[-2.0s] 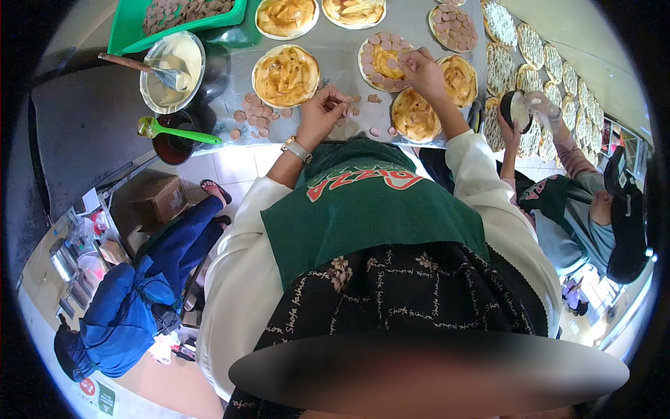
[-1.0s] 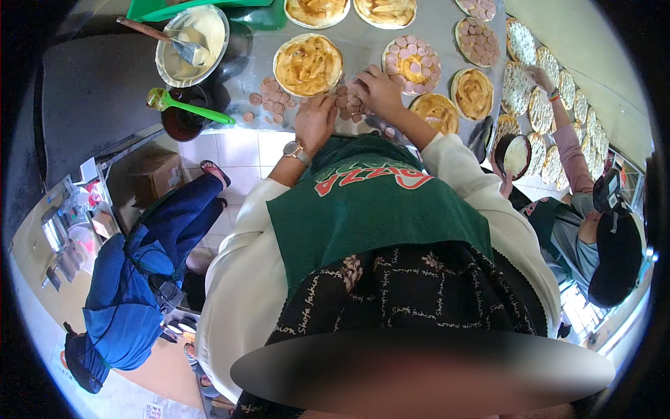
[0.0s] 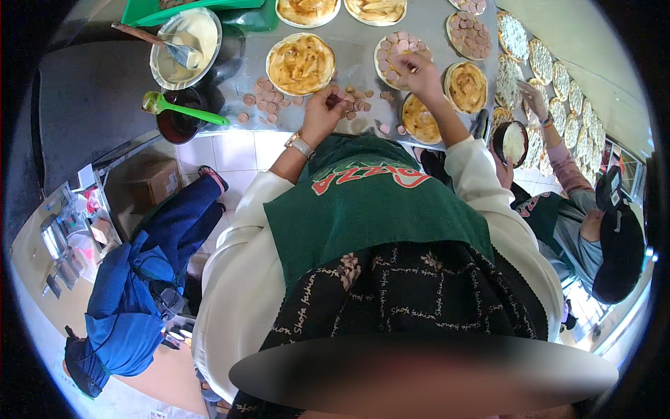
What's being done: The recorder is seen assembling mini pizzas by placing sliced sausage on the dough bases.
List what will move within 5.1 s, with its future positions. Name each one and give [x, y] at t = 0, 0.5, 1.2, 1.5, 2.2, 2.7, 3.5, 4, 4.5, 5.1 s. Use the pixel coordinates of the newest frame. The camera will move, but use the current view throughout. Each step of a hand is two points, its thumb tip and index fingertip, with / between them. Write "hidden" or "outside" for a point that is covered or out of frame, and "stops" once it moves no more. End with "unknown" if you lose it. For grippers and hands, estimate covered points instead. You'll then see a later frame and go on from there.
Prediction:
mini pizza covered with sausage slices: [403, 60] [403, 60] [403, 60] [403, 60] [403, 60] [403, 60] [403, 60] [403, 60] [403, 60] [410, 35]
sauced mini pizza base: [375, 7] [375, 7] [375, 7] [375, 7] [375, 7] [375, 7] [375, 7] [375, 7] [375, 7] [363, 0]
left hand: [345, 104]/[343, 97] [345, 100]/[344, 93] [345, 108]/[345, 95] [345, 109]/[343, 98] [369, 91]/[369, 88] [371, 89]/[370, 85] [353, 98]/[353, 92] [347, 45]/[352, 43] [336, 9]/[359, 18] outside
right hand: [394, 67]/[395, 62] [394, 68]/[399, 62] [354, 98]/[353, 94] [408, 76]/[408, 71] [391, 77]/[387, 72] [403, 59]/[410, 52] [415, 72]/[416, 69] [400, 112]/[395, 99] [399, 100]/[396, 92] [410, 74]/[409, 64]

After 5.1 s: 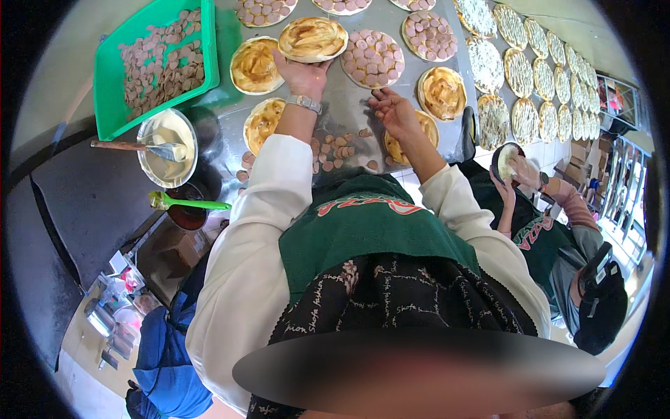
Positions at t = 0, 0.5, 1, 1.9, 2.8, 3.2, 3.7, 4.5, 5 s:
mini pizza covered with sausage slices: [372, 59] [366, 38] stops
sauced mini pizza base: [313, 40] [310, 54] [307, 55] [348, 81] [349, 101] stops
small bunch of sausage slices: hidden hidden hidden hidden hidden hidden [253, 161] [281, 93] [277, 103]
left hand: [270, 50]/[297, 35] [280, 85]/[310, 78] [265, 65]/[277, 56] [322, 43]/[318, 41] [275, 201]/[270, 198] [255, 188]/[247, 181] [259, 193]/[258, 182] [273, 176]/[273, 167] [272, 115]/[267, 109]
right hand: [383, 100]/[381, 87] [380, 76]/[374, 66] [347, 46]/[324, 55] [391, 68]/[360, 67] [298, 154]/[290, 151] [255, 158]/[245, 151] [252, 158]/[250, 155] [281, 92]/[283, 86] [294, 97]/[285, 92]

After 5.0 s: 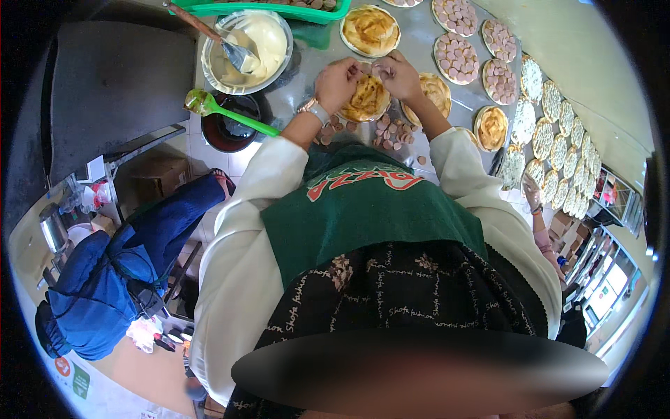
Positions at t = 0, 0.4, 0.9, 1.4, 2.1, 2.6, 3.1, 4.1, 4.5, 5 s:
left hand: [362, 77]/[359, 69] [355, 69]/[353, 64] [311, 89]/[310, 86] [317, 113]/[314, 105] [362, 102]/[360, 96] [310, 93]/[305, 79] [330, 161]/[334, 153] [326, 141]/[324, 128] [323, 138]/[321, 130] [334, 137]/[331, 134]
right hand: [381, 72]/[376, 64] [385, 83]/[370, 71] [335, 121]/[328, 116] [335, 105]/[336, 98] [366, 102]/[366, 93] [385, 86]/[391, 80] [377, 93]/[371, 86] [390, 107]/[388, 97] [388, 113]/[384, 101] [380, 105]/[384, 97]

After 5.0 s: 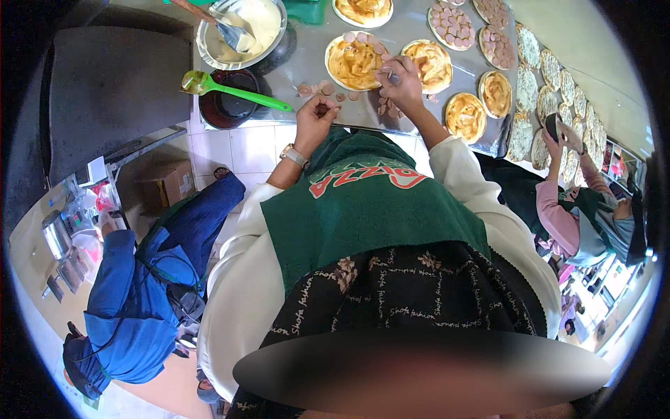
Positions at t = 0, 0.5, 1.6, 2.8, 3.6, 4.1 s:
left hand: [337, 110]/[333, 108] [360, 103]/[360, 98] [366, 103]/[368, 83] [327, 105]/[332, 89] [332, 110]/[328, 93] [313, 104]/[309, 91]
right hand: [380, 75]/[383, 66] [363, 97]/[364, 93] [387, 86]/[382, 77] [363, 114]/[356, 103] [352, 82]/[352, 75] [335, 96]/[330, 91]

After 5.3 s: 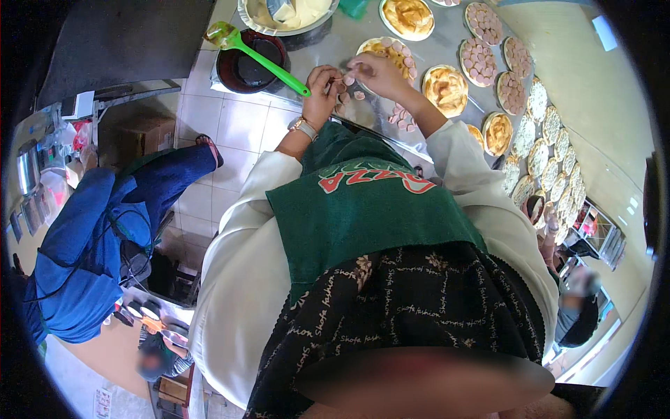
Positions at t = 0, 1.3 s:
left hand: [339, 83]/[340, 77] [352, 78]/[350, 67]
right hand: [354, 73]/[352, 63] [366, 46]/[366, 43]

